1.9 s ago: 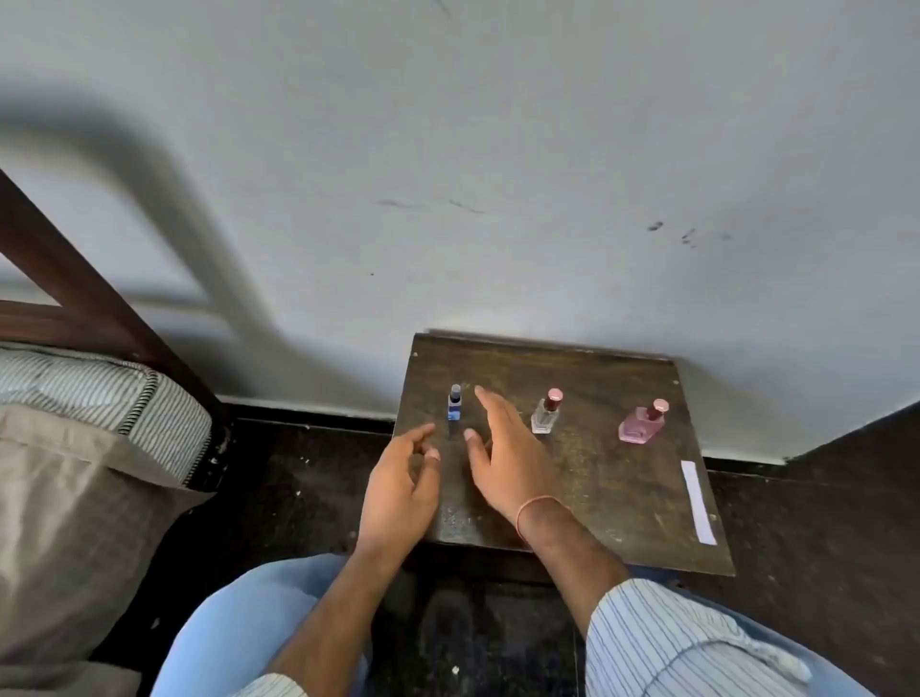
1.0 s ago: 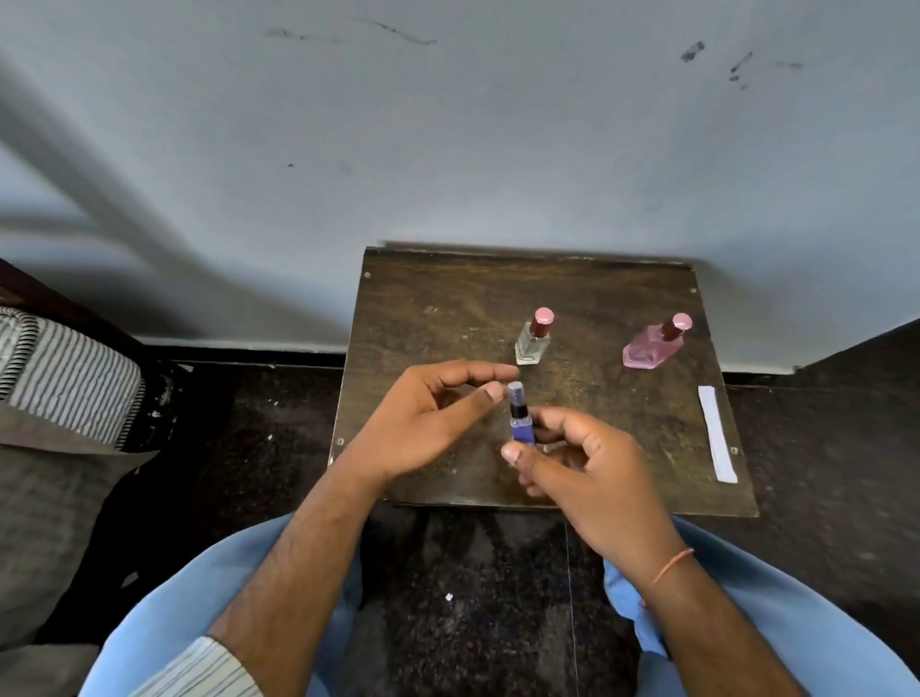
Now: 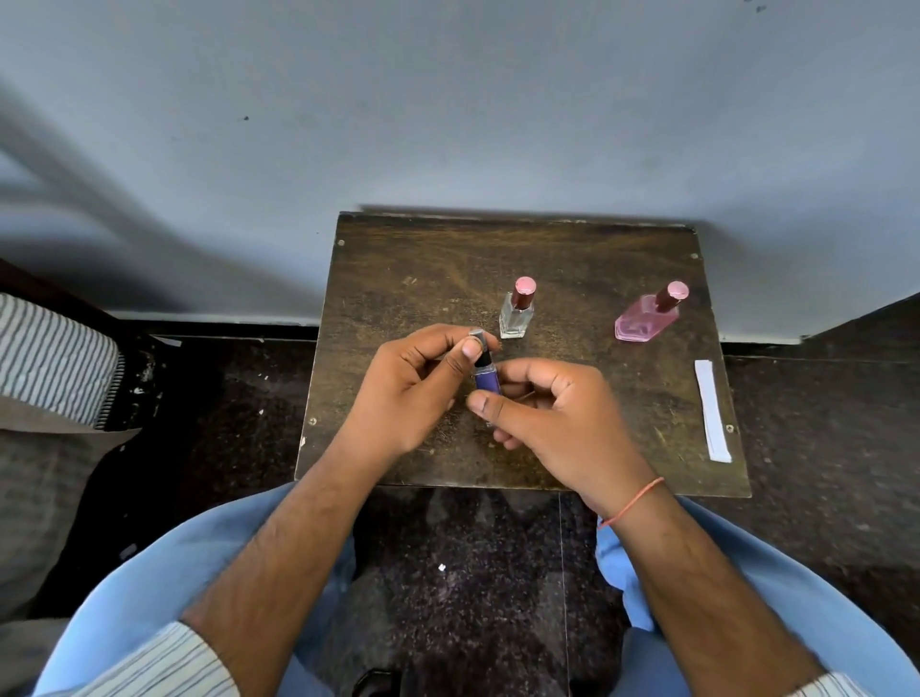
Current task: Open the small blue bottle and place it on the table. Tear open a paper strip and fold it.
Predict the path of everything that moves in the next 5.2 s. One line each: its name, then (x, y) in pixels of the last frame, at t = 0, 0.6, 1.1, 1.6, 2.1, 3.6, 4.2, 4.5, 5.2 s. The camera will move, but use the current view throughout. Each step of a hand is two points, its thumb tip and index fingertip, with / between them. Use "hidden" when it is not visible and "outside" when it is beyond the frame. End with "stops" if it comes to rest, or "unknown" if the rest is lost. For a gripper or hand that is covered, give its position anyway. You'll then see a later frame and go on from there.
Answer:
small blue bottle: (487, 377) (490, 381) (490, 406) (474, 400) (486, 393) (497, 409) stops
small clear bottle cap: (479, 341) (482, 340) (482, 349) (448, 314) (427, 333) (420, 329) stops
stack of white paper strips: (713, 411) (713, 411) (713, 411) (713, 411) (713, 411) (713, 411) (715, 411) (710, 410) (559, 357)
left hand: (462, 346)/(482, 345) (465, 348)/(482, 345) (472, 349)/(504, 351) (434, 318)/(459, 324) (430, 337)/(432, 317) (420, 310)/(415, 286) (446, 340)/(466, 350) (472, 322)/(488, 333) (499, 343)/(501, 323)
right hand: (480, 401)/(482, 385) (481, 403)/(484, 391) (485, 412)/(473, 409) (470, 424)/(469, 404) (479, 417)/(482, 394) (497, 433)/(496, 381) (707, 414)/(727, 399) (706, 412)/(712, 410) (594, 353)/(586, 335)

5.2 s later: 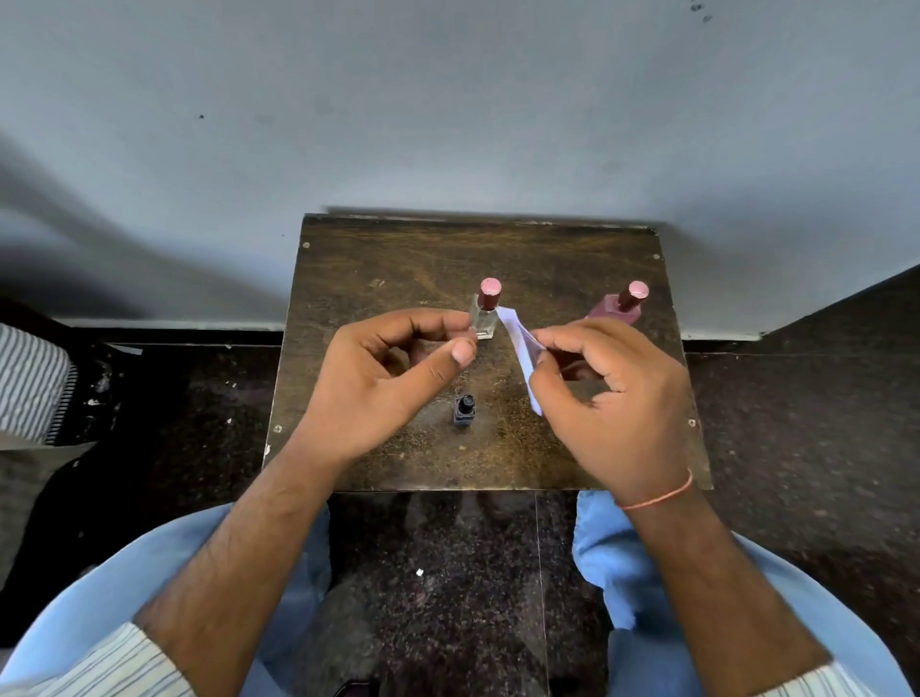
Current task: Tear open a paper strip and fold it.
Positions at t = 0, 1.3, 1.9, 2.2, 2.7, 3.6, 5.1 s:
stack of white paper strips: (525, 356) (428, 335) (433, 338) (434, 337) (444, 348) (496, 354) (531, 302)
single white paper strip: hidden hidden hidden hidden hidden (462, 375) (448, 322)
left hand: (463, 344)/(465, 324) (415, 307)/(450, 317) (421, 311)/(456, 322) (427, 318)/(469, 322) (437, 329)/(479, 339) (458, 357)/(487, 370) (434, 345)/(463, 348)
right hand: (558, 352)/(550, 335) (483, 391)/(489, 354) (481, 391)/(489, 334) (481, 387)/(488, 348) (477, 395)/(490, 382) (528, 349)/(543, 344) (576, 316)/(582, 312)

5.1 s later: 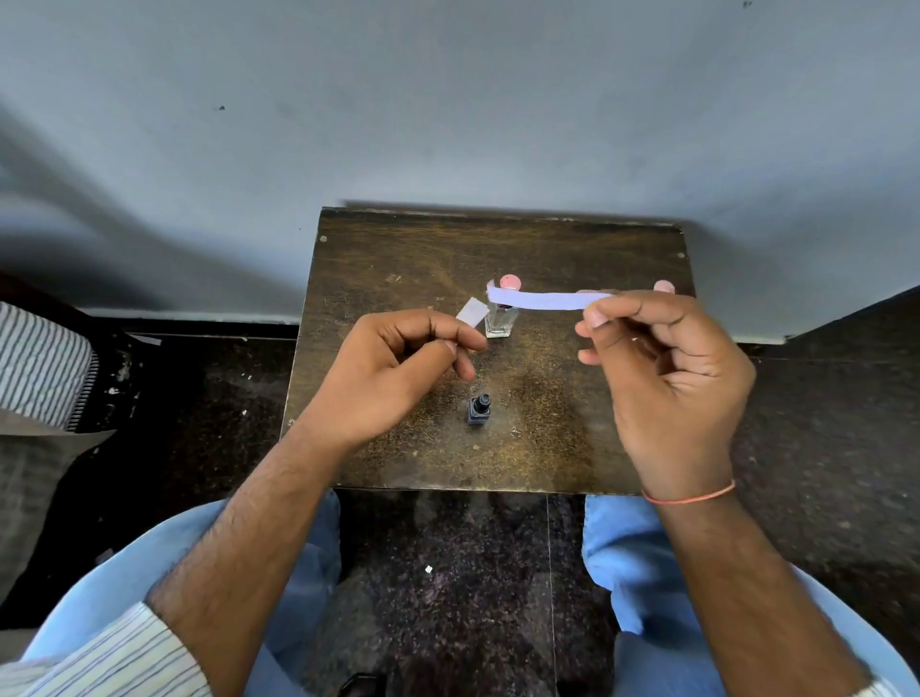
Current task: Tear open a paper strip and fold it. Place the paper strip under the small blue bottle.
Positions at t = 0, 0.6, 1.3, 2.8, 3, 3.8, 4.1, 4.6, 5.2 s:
small blue bottle: (479, 411) (479, 411) (479, 411) (479, 411) (479, 411) (479, 411) (479, 411) (479, 411) (520, 384)
stack of white paper strips: (553, 300) (465, 340) (527, 362) hidden (680, 403) stops
single white paper strip: (466, 319) (441, 366) (461, 362) (445, 373) (470, 417) (455, 404) (454, 394) (422, 357) (429, 334)
left hand: (451, 342)/(480, 346) (456, 326)/(474, 356) (463, 339)/(481, 382) (457, 336)/(454, 394) (490, 382)/(443, 426) (466, 388)/(450, 416) (462, 351)/(466, 351) (411, 307)/(423, 320) (419, 312)/(422, 307)
right hand: (599, 315)/(606, 312) (520, 363)/(519, 354) (561, 342)/(558, 336) (563, 337)/(568, 325) (500, 361)/(495, 336) (495, 354)/(485, 357) (486, 366)/(483, 367) (477, 435)/(469, 393) (468, 393)/(477, 373)

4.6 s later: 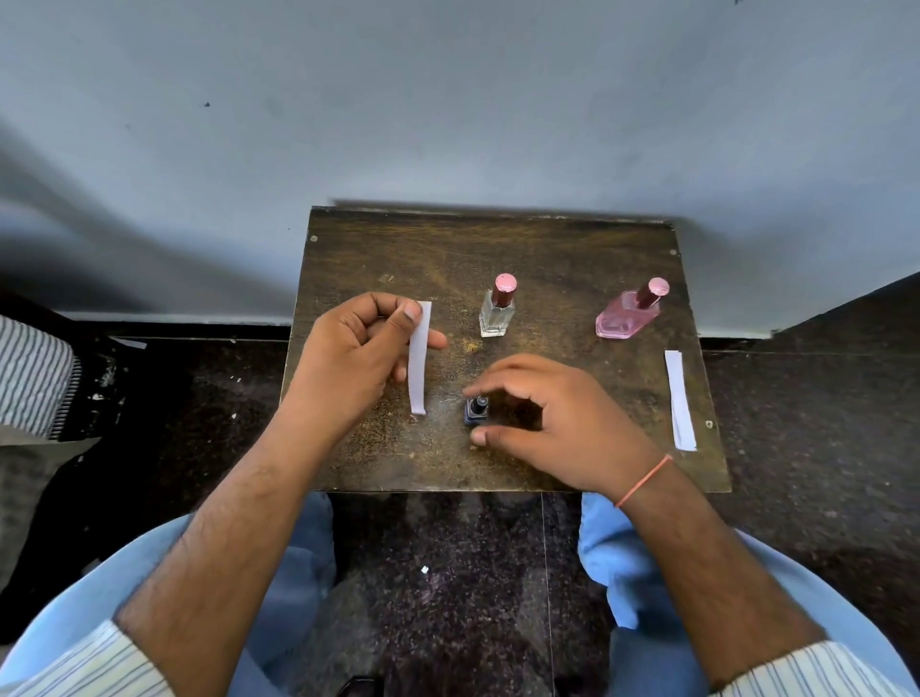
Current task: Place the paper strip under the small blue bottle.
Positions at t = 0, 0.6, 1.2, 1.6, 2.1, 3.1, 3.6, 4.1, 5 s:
small blue bottle: (476, 411) (518, 384) (526, 383) (531, 377) (542, 376) (557, 367) hidden hidden hidden
single white paper strip: (418, 358) (425, 335) (431, 339) (441, 356) (459, 369) (452, 324) (469, 345) (479, 362) (477, 368)
left hand: (407, 307)/(418, 321) (415, 313)/(418, 308) (424, 315)/(428, 307) (435, 335)/(440, 324) (405, 318)/(401, 300) (436, 331)/(447, 350) (450, 347)/(452, 381) (456, 366)/(461, 384) (460, 370)/(458, 400)
right hand: (475, 436)/(466, 393) (465, 394)/(474, 373) (468, 390)/(475, 357) (472, 380)/(487, 326) (490, 378)/(491, 384) (555, 320)/(545, 371) (534, 319)/(541, 390) (532, 336)/(557, 402) (534, 331)/(558, 399)

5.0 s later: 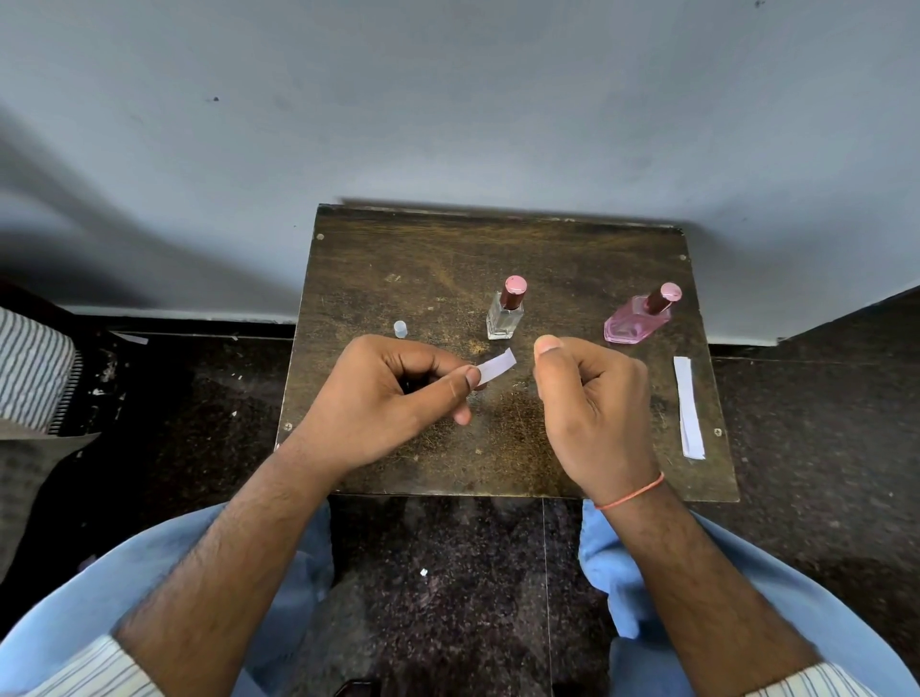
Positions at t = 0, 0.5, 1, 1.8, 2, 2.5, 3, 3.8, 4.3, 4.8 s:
small blue bottle: hidden hidden hidden (568, 374) (562, 376) (509, 405) (469, 413) (465, 414) (509, 386) (503, 369)
small clear bottle cap: (400, 329) (400, 329) (400, 329) (400, 329) (400, 329) (400, 329) (400, 329) (400, 329) (400, 329) (412, 306)
single white paper strip: (486, 371) (486, 371) (486, 372) (453, 382) (453, 364) (437, 371) (424, 386) stops
left hand: (468, 373)/(466, 403) (469, 371)/(466, 403) (469, 373)/(467, 403) (471, 387)/(467, 397) (460, 367)/(457, 376) (424, 341)/(421, 362) (427, 351)/(415, 356) (431, 354)/(391, 353) (411, 337)/(392, 301) (414, 307)/(410, 302)
right hand: (545, 335)/(569, 405) (549, 336)/(570, 401) (547, 328)/(546, 393) (507, 377)/(507, 382) (503, 382)/(505, 390) (459, 414)/(470, 428) (433, 415)/(454, 440) (420, 424)/(453, 433) (482, 400)/(494, 387) (488, 385)/(479, 349)

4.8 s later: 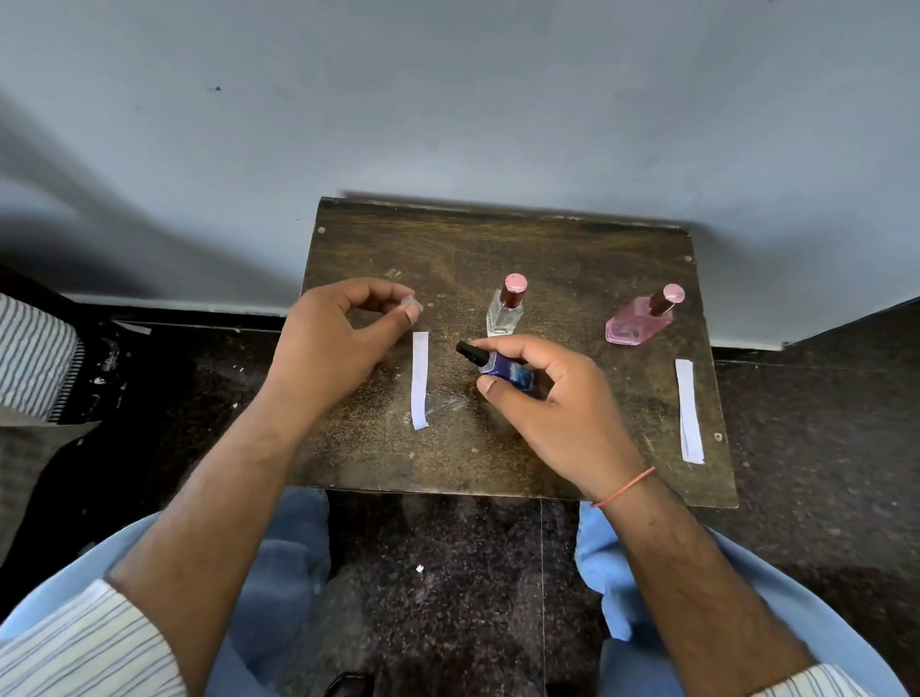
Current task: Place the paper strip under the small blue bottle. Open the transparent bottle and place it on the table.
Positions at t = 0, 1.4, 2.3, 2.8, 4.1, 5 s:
small blue bottle: (502, 368) (491, 370) (429, 335) (401, 336) (399, 332) (413, 331)
small clear bottle cap: (410, 302) (458, 343) (457, 317) (434, 316) (411, 312) (414, 312)
left hand: (413, 303)/(409, 298) (442, 353)/(452, 339) (421, 401)/(414, 340) (420, 404)/(415, 334) (417, 407)/(408, 328) (470, 345)/(432, 396)
right hand: (486, 384)/(478, 347) (479, 383)/(481, 347) (451, 342)/(454, 321) (443, 337)/(435, 317) (432, 338)/(425, 303) (504, 347)/(528, 368)

